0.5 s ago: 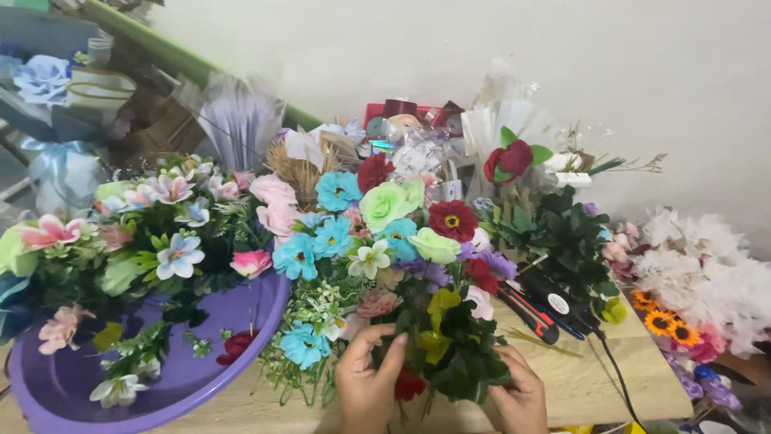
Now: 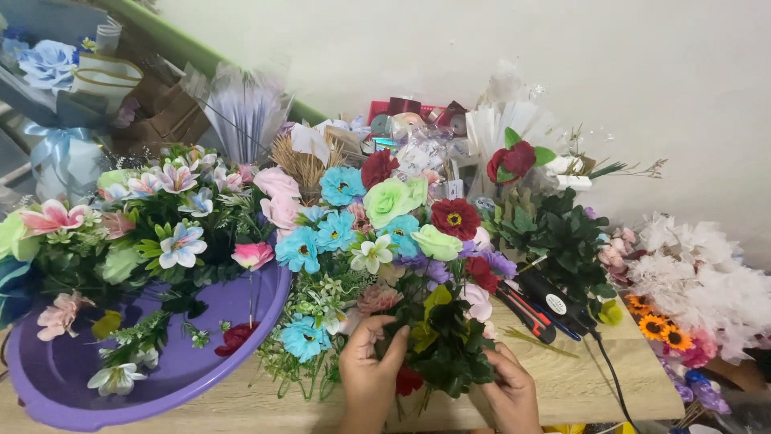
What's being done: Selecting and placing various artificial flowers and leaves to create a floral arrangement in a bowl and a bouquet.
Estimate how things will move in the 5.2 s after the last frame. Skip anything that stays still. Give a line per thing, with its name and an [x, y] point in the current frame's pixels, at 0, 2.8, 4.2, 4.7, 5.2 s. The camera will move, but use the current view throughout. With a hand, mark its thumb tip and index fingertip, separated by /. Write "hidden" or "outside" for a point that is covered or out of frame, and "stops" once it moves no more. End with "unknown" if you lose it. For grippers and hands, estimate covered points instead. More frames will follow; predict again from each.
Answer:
white flower sprig with green foliage: [128, 354] [128, 354] [128, 354] [128, 354] [130, 269]
small dark green leaf sprig: [183, 301] hidden hidden hidden [178, 284]
bright pink rose: [252, 256] [252, 256] [280, 288] [191, 358] [191, 358]
left hand: [405, 332]/[399, 322] [178, 314]/[185, 317] [231, 301]/[243, 291] [199, 324]/[206, 321] [146, 279]/[143, 282]

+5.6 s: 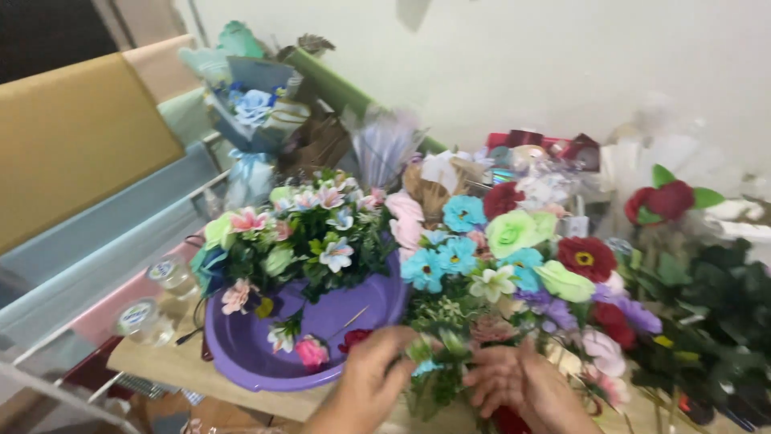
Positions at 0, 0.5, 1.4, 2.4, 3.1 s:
white flower sprig with green foliage: [431, 352] [449, 391] [418, 352] [417, 351] [457, 351]
small dark green leaf sprig: [443, 383] [509, 426] [520, 427] [622, 395] [652, 417]
left hand: [416, 349]/[427, 339] outside [477, 388]/[474, 395] [478, 397]/[470, 406] [509, 409]/[504, 425]
right hand: [520, 340]/[488, 362] outside/[501, 414] [516, 433]/[522, 420] [602, 405]/[601, 384] outside/[657, 405]

